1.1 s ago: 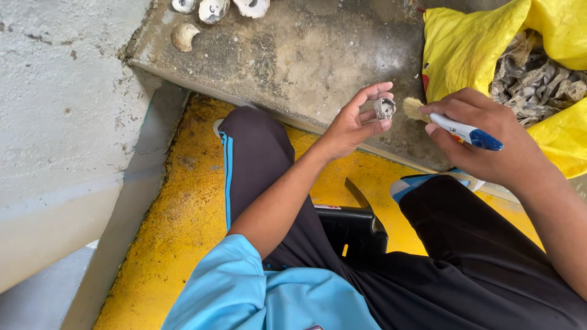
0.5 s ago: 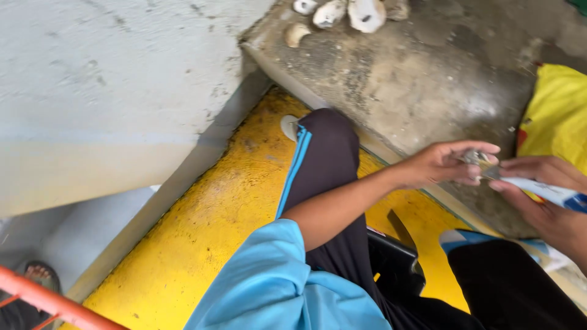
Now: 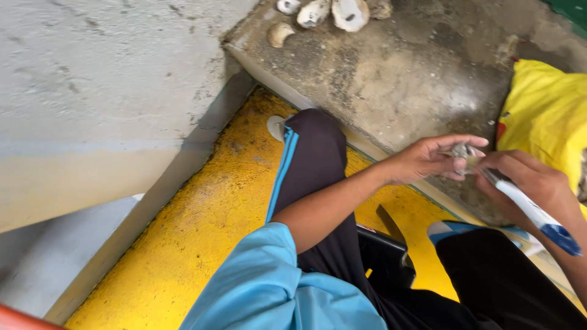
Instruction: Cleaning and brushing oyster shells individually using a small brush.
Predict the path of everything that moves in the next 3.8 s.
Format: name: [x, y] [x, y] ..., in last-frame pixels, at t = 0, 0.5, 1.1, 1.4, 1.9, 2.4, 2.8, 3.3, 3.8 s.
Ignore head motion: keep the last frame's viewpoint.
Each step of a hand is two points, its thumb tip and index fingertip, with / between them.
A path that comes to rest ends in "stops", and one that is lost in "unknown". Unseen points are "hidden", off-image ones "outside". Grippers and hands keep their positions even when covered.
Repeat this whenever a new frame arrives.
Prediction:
small gray oyster shell: [462, 154] [457, 158] [454, 162] [446, 175] [446, 167] [443, 166] [440, 163] [447, 165] [442, 170]
small brush with white and blue handle: [523, 204] [531, 189] [504, 197] [519, 201] [497, 207] [490, 202] [496, 197] [506, 198] [493, 198]
left hand: [463, 163]/[484, 141] [458, 161]/[477, 144] [459, 165]/[476, 150] [458, 160]/[474, 153] [456, 146]/[468, 165] [450, 143]/[462, 162] [447, 141]/[461, 158] [453, 144]/[464, 160] [449, 147]/[465, 162]
right hand: [478, 179]/[485, 164] [469, 181]/[475, 165] [467, 185]/[465, 175] [460, 192]/[455, 182] [452, 191]/[450, 176] [443, 187]/[451, 173] [444, 182]/[450, 169] [458, 183]/[458, 169] [458, 187]/[457, 172]

